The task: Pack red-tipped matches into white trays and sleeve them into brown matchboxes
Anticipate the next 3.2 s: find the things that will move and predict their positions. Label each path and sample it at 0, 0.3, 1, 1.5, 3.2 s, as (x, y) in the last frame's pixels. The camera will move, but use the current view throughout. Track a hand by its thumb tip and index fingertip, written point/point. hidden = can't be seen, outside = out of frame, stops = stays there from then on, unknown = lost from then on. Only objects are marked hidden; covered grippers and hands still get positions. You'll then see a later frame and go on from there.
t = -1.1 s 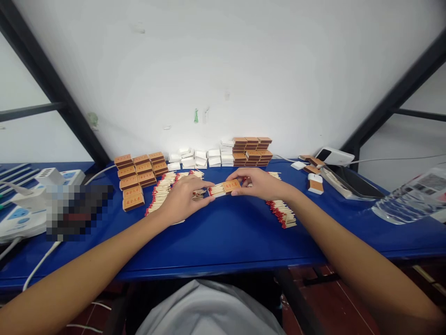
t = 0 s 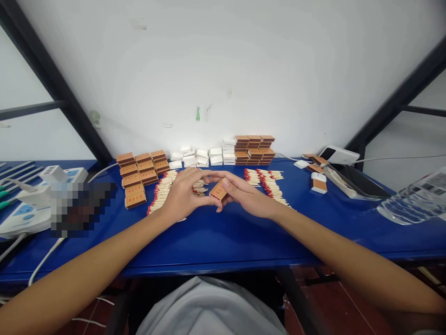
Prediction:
brown matchbox sleeve: (219, 191) (218, 194) (216, 186) (143, 152) hidden
left hand: (224, 206)/(217, 176) (223, 213)/(219, 178) (217, 197)/(222, 182) (160, 158)/(157, 151) unknown
right hand: (220, 181)/(206, 178) (218, 184)/(204, 176) (221, 178)/(213, 164) (221, 184)/(218, 164) (224, 186)/(219, 178)

